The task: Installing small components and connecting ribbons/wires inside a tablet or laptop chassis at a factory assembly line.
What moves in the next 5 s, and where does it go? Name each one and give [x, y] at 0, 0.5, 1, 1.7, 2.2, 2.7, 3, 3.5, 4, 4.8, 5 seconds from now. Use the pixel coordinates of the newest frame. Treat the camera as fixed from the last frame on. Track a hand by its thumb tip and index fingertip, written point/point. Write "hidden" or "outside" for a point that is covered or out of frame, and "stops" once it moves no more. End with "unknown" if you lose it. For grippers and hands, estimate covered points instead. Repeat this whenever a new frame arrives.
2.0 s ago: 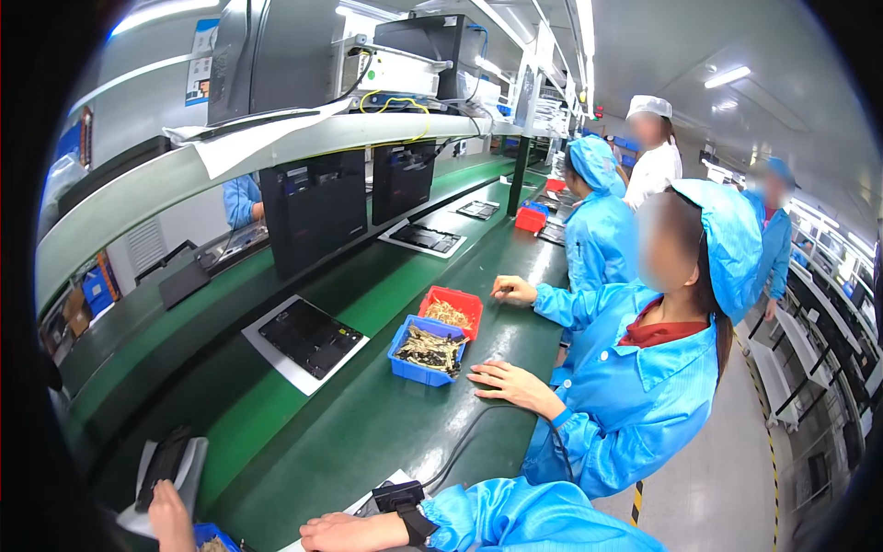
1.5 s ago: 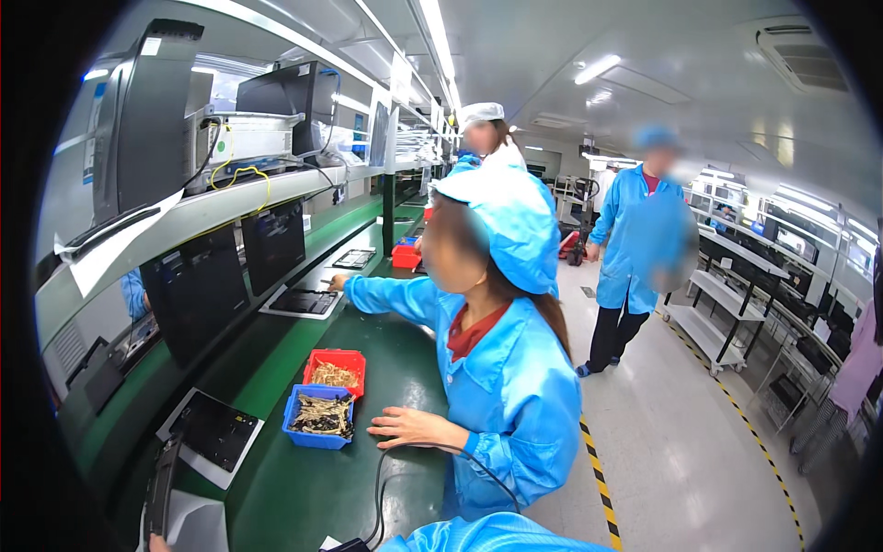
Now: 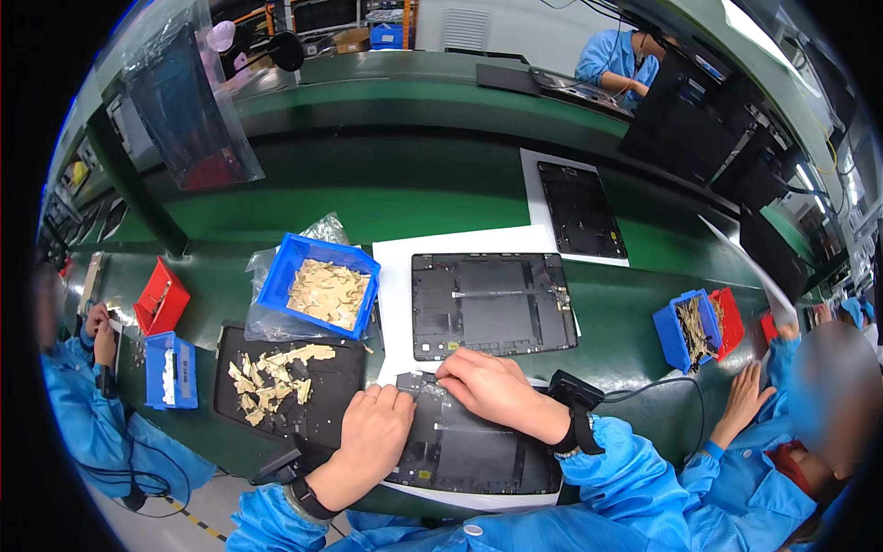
black tablet chassis on white sheet: [472, 444] [473, 443] [472, 448] [468, 466] [450, 459] [479, 406] [441, 206] [342, 168] stops
left hand: [409, 415]/[406, 402] [427, 427]/[427, 413] [426, 428]/[421, 414] [401, 448]/[380, 429] [371, 421]/[378, 398] [357, 379]/[362, 343] [307, 181]/[326, 176] [371, 539]/[380, 537] [437, 443]/[438, 434] [457, 412]/[467, 405] [390, 452]/[401, 446]
right hand: [446, 384]/[448, 378] [434, 380]/[445, 373] [438, 383]/[450, 374] [481, 404]/[490, 397] [536, 393]/[526, 407] [636, 366]/[563, 353] [505, 188]/[495, 185] [505, 204]/[507, 181] [597, 399]/[607, 388] [586, 415]/[590, 400] [581, 422]/[589, 412]

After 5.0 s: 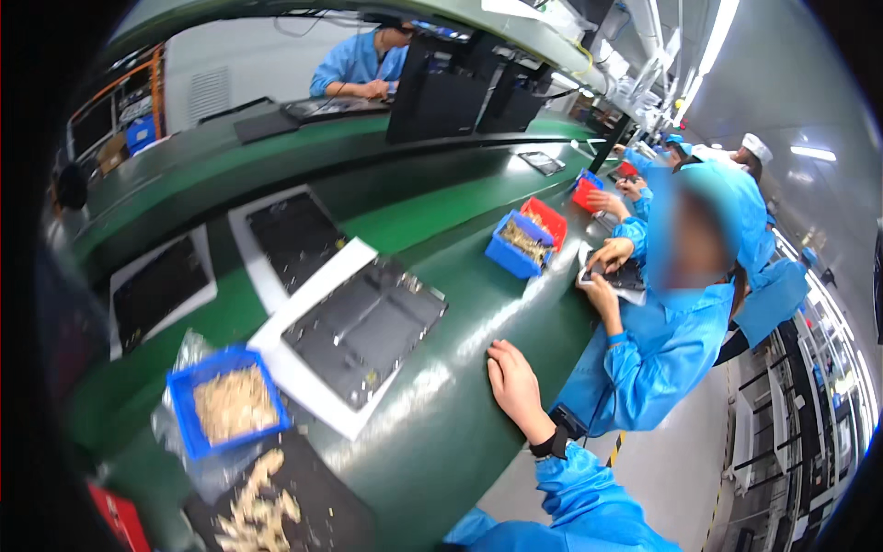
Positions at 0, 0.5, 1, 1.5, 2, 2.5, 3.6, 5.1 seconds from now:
black tablet chassis on white sheet: [364, 328] [364, 328] [363, 317] [363, 330] [372, 332] [372, 334] [378, 334] [392, 330]
left hand: [383, 499]/[385, 488] outside outside outside outside [140, 523]/[127, 503] unknown
right hand: [489, 364]/[488, 353] [434, 322]/[436, 308] [411, 286]/[425, 277] [417, 298]/[415, 297] [430, 305]/[426, 306] [433, 305]/[429, 308] [438, 305]/[432, 305] [441, 302]/[449, 291]

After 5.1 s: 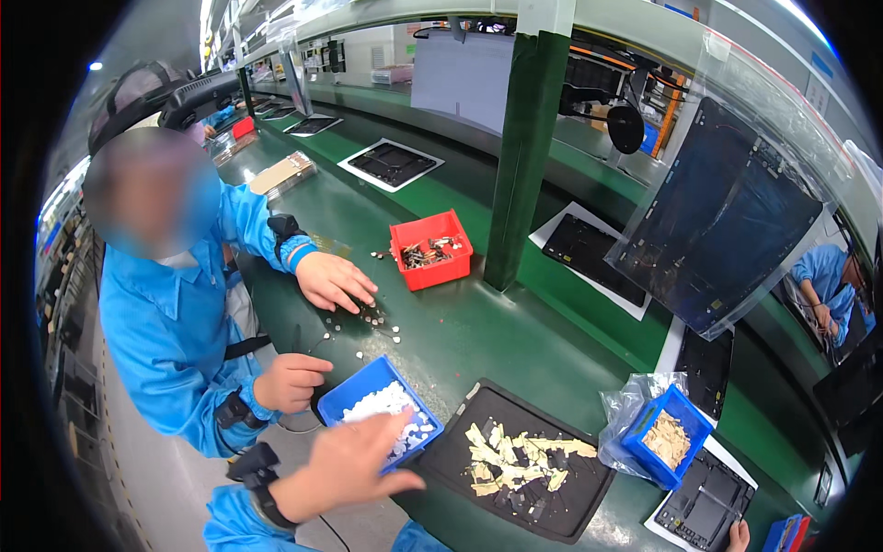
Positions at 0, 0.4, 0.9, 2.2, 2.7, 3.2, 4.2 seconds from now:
black tablet chassis on white sheet: [705, 502] [704, 505] [706, 506] [698, 496] [701, 498] [701, 500] [684, 507]
black tablet chassis on white sheet: [704, 368] [704, 368] [704, 368] [704, 368] [704, 368] [704, 368] [607, 302]
blue bin of white pieces: [379, 414] [376, 420] [431, 335] [445, 315] [424, 334] stops
black tray with yellowish scraps: [519, 461] [519, 461] [519, 461] [519, 461] [519, 461] [510, 482] outside
left hand: [413, 455]/[411, 411] [364, 356]/[360, 348] [409, 291]/[404, 285] [466, 382]/[484, 362] [483, 438]/[496, 415] [475, 539]/[499, 509] [580, 312]/[573, 301]
right hand: [736, 522]/[738, 520] [736, 525]/[738, 522] [737, 526]/[739, 524] [730, 521]/[728, 516] [731, 523]/[729, 517] [730, 525]/[731, 517] [713, 531]/[718, 522]

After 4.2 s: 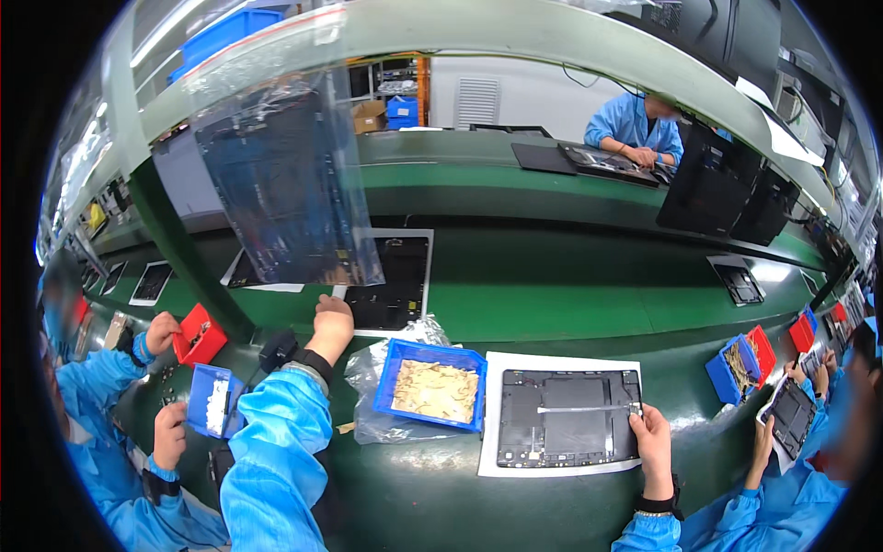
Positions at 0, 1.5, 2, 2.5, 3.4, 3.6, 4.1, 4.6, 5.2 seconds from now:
black tablet chassis on white sheet: [570, 418] [543, 382] [568, 393] [591, 399] [605, 389] hidden hidden hidden hidden
black tablet chassis on white sheet: [386, 283] [310, 405] [380, 499] [729, 508] [628, 409] [618, 413] stops
blue bin of white pieces: [215, 402] [215, 402] [215, 402] [215, 402] [215, 402] [215, 402] [215, 402] [291, 415] [248, 416]
black tray with yellowish scraps: [228, 469] [228, 469] [228, 469] [228, 469] [228, 469] [228, 469] [401, 496] [415, 515] [415, 515]
left hand: [341, 312]/[333, 306] [214, 426]/[228, 411] [211, 536]/[215, 500] [650, 501]/[644, 480] [562, 357]/[559, 339] [551, 407]/[535, 378] [470, 551]/[471, 532] [313, 477]/[302, 464] [269, 453]/[262, 446]
right hand: [631, 418]/[633, 406] [600, 370]/[608, 360] [623, 380]/[629, 367] [642, 368]/[630, 353] [666, 365]/[658, 342] [666, 366]/[668, 352] [634, 414]/[626, 411] [558, 479]/[549, 474] [548, 470]/[536, 464]

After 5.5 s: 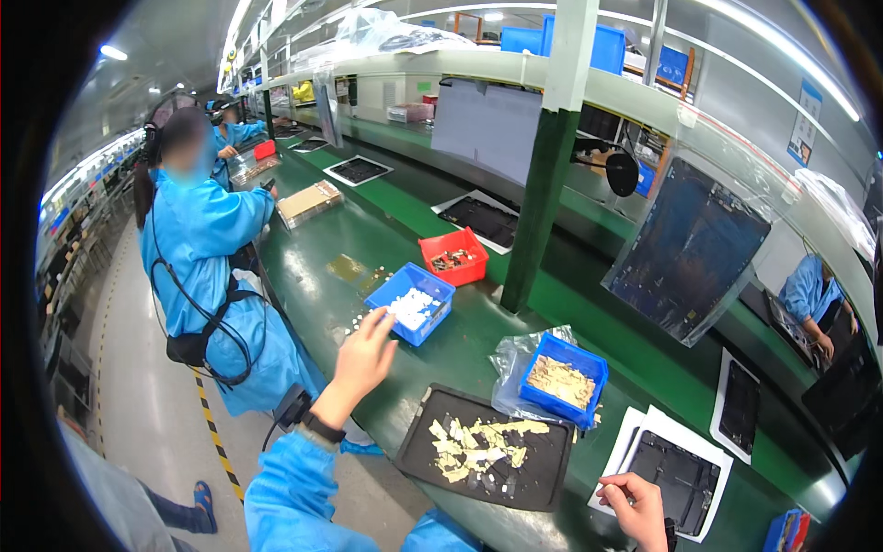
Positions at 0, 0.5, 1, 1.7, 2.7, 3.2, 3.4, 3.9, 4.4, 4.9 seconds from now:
black tray with yellowish scraps: [486, 448] [486, 448] [486, 448] [486, 448] [486, 448] [486, 448] [486, 448] [485, 444] [480, 431] [484, 440]
blue bin of tan pieces: [563, 381] [563, 381] [563, 381] [563, 381] [563, 381] [563, 381] [563, 381] [557, 381] [520, 342] [520, 342]
left hand: [391, 341]/[394, 319] [477, 537]/[484, 527] [482, 544]/[495, 535] [538, 462]/[551, 456] [562, 397]/[575, 391] [492, 503]/[507, 500] outside [437, 478]/[439, 472] [423, 460]/[428, 451] [526, 418]/[538, 411]
right hand: [608, 488]/[601, 482] [590, 531]/[581, 529] [561, 518]/[559, 515] [610, 490]/[612, 485] [760, 133]/[767, 150] [653, 384]/[659, 382] [606, 401]/[617, 390] [592, 376]/[606, 367] [575, 365]/[572, 360] [597, 426]/[595, 423]

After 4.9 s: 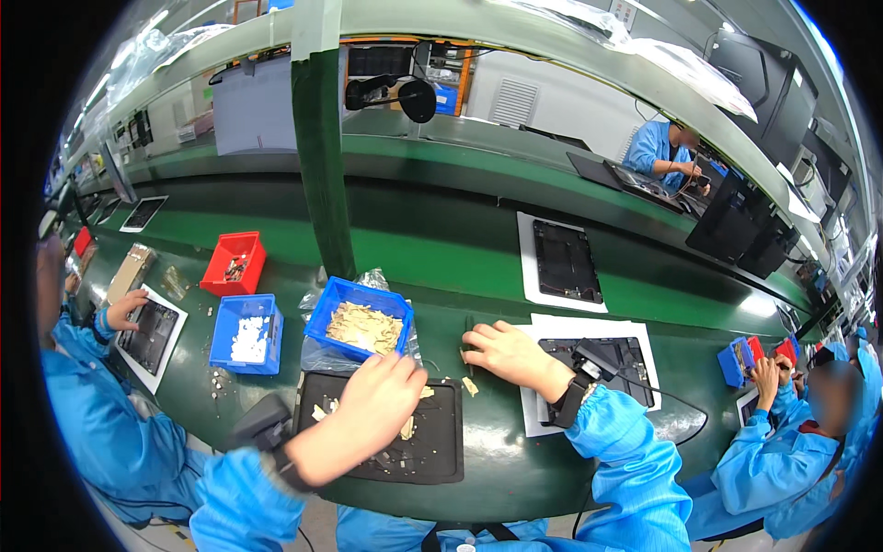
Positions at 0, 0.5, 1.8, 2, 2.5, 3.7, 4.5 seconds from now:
black tweezers: [469, 345] [495, 318] [480, 336] [483, 278] [454, 274] [448, 387] [433, 298]
left hand: [403, 396]/[410, 383] [428, 362]/[428, 355] [452, 380]/[450, 376] [456, 376]/[452, 366] [461, 386]/[460, 379] [400, 499]/[410, 489] [376, 489]/[377, 485]
right hand: [479, 361]/[476, 359] [500, 332]/[498, 321] [472, 340]/[483, 335] [465, 283]/[475, 280] [439, 278]/[444, 278] [454, 396]/[457, 382] [433, 312]/[436, 301]

